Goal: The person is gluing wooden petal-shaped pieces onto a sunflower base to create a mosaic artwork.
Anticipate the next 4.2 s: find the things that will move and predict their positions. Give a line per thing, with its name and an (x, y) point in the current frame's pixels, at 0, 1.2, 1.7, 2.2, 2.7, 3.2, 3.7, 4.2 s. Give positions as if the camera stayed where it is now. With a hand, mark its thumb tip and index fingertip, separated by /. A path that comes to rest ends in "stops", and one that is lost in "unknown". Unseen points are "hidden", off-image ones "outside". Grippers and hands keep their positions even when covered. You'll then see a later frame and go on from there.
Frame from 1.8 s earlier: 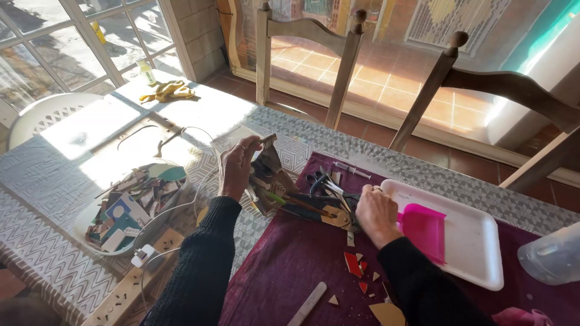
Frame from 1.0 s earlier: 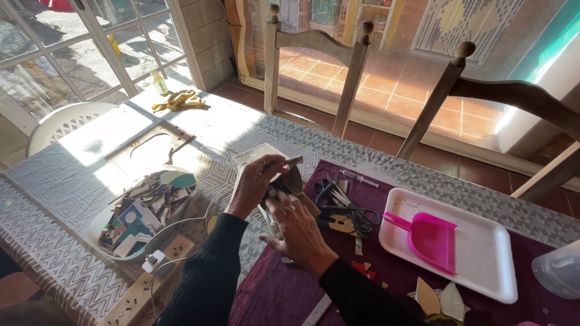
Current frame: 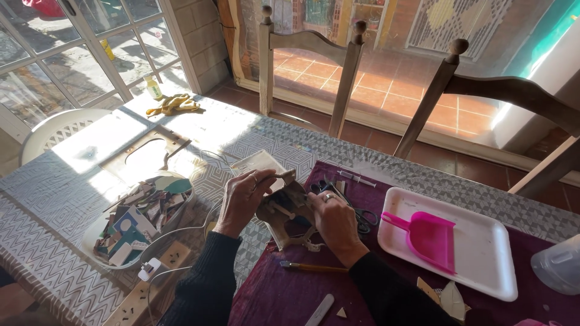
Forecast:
beige canvas tool bag: (276, 196) (275, 190) (279, 191) (265, 192) (261, 194) (282, 194) (277, 189) hidden
clear plastic syringe: hidden hidden (310, 193) (312, 194) (308, 192) (332, 193) (373, 171) (373, 171)
left hand: (273, 180)/(274, 171) (293, 193)/(297, 188) (263, 176)/(265, 170) (244, 174)/(245, 168) (233, 176)/(231, 169) (269, 182)/(270, 175) (313, 198)/(309, 181) (417, 246)/(423, 230)
right hand: (313, 206)/(311, 194) (290, 223)/(292, 226) (324, 207)/(318, 191) (326, 215)/(319, 198) (320, 215)/(316, 197) (334, 213)/(336, 193) (401, 261)/(393, 231) outside

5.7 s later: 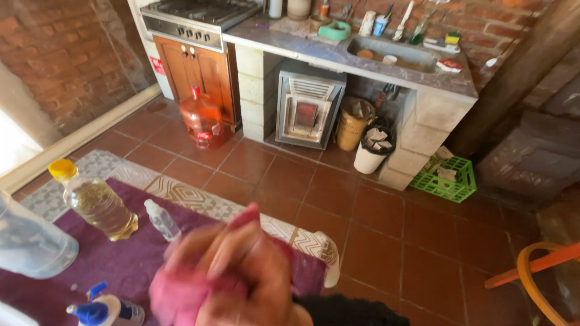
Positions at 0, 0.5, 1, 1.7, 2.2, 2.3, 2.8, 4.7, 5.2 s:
pink cloth rag: (199, 281) (230, 325) outside outside outside outside outside outside outside

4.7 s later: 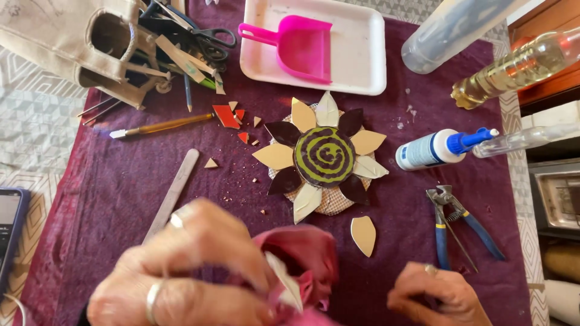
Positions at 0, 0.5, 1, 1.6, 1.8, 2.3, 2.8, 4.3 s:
pink cloth rag: (297, 272) (296, 272) (333, 260) (317, 258) (310, 257) (294, 248) (294, 249) (311, 258)
cream petal piece: (306, 202) (306, 202) (306, 202) (307, 197) (298, 210) (271, 219) (269, 227) (298, 211)
right hand: (399, 310)/(399, 292) (353, 290)/(343, 284) (379, 282)/(363, 256) (320, 225)/(332, 193) (320, 227)/(327, 195) (318, 217)/(316, 195) (315, 221)/(322, 195) (305, 293)/(293, 276)

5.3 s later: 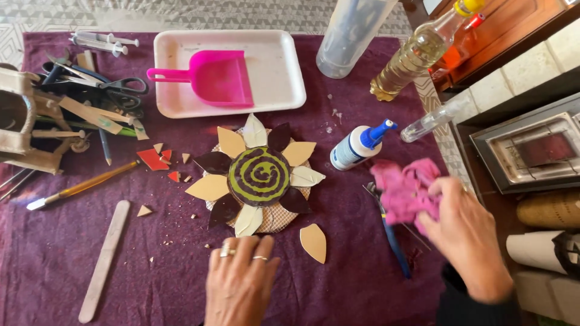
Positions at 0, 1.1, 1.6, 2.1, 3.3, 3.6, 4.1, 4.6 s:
pink cloth rag: (407, 189) (425, 190) stops
tan petal piece: (314, 243) (345, 252) (323, 251) (321, 247) (303, 233) (303, 233) (302, 232) (305, 236)
white glue bottle with blue nozzle: (357, 147) (360, 152) (388, 153) (450, 166) (369, 201) (375, 191) (366, 192) (364, 191)
left hand: (276, 257)/(265, 238) (343, 263)/(335, 220) (306, 250)/(329, 228) (307, 247)/(326, 232) (289, 239)/(303, 214) stops
right hand: (419, 218)/(436, 190) (341, 174)/(364, 149) (388, 176)/(394, 153) (482, 165)/(443, 137) (398, 216)/(368, 175) (397, 200)/(368, 158) (335, 204)/(369, 152) (393, 192)/(362, 161)

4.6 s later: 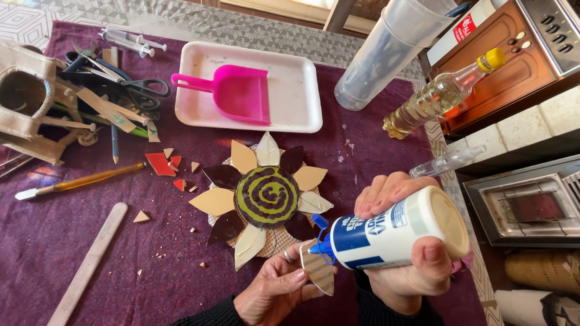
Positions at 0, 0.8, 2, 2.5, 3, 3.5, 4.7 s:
white glue bottle with blue nozzle: (391, 234) (386, 239) (382, 245) stops
right hand: (432, 244)/(393, 204) (450, 274)/(393, 203) (443, 308)/(388, 211) (440, 307)/(388, 211) (438, 316)/(390, 214) (432, 321)/(387, 218) (431, 316)/(384, 214)

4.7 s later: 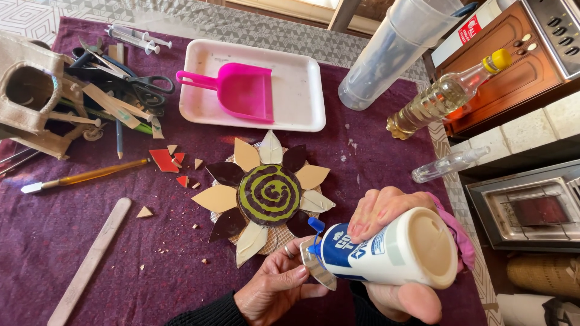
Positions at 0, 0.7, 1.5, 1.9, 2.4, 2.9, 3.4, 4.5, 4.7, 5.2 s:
tan petal piece: (317, 265) (317, 265) (317, 262) (315, 262) (313, 259) (312, 255) (310, 254) (310, 254) (312, 256) (315, 260)
white glue bottle with blue nozzle: (381, 249) (379, 246) (387, 238) (388, 237) (387, 239) (384, 238) (378, 242) (382, 233) (381, 231) (379, 238)
left hand: (307, 268)/(320, 241) (308, 271)/(318, 240) (308, 273)/(317, 239) (305, 273)/(316, 239) (303, 268)/(311, 237) (304, 267)/(311, 232) (304, 263)/(311, 231) (303, 270)/(307, 232) (304, 271)/(309, 234) (310, 272)/(315, 236)
right hand: (434, 321)/(386, 216) (431, 314)/(386, 213) (435, 297)/(393, 206) (435, 288)/(393, 203) (429, 287)/(392, 207) (425, 286)/(386, 207) (428, 299)/(378, 212) (406, 265)/(388, 203) (409, 263)/(387, 202) (421, 288)/(385, 209)

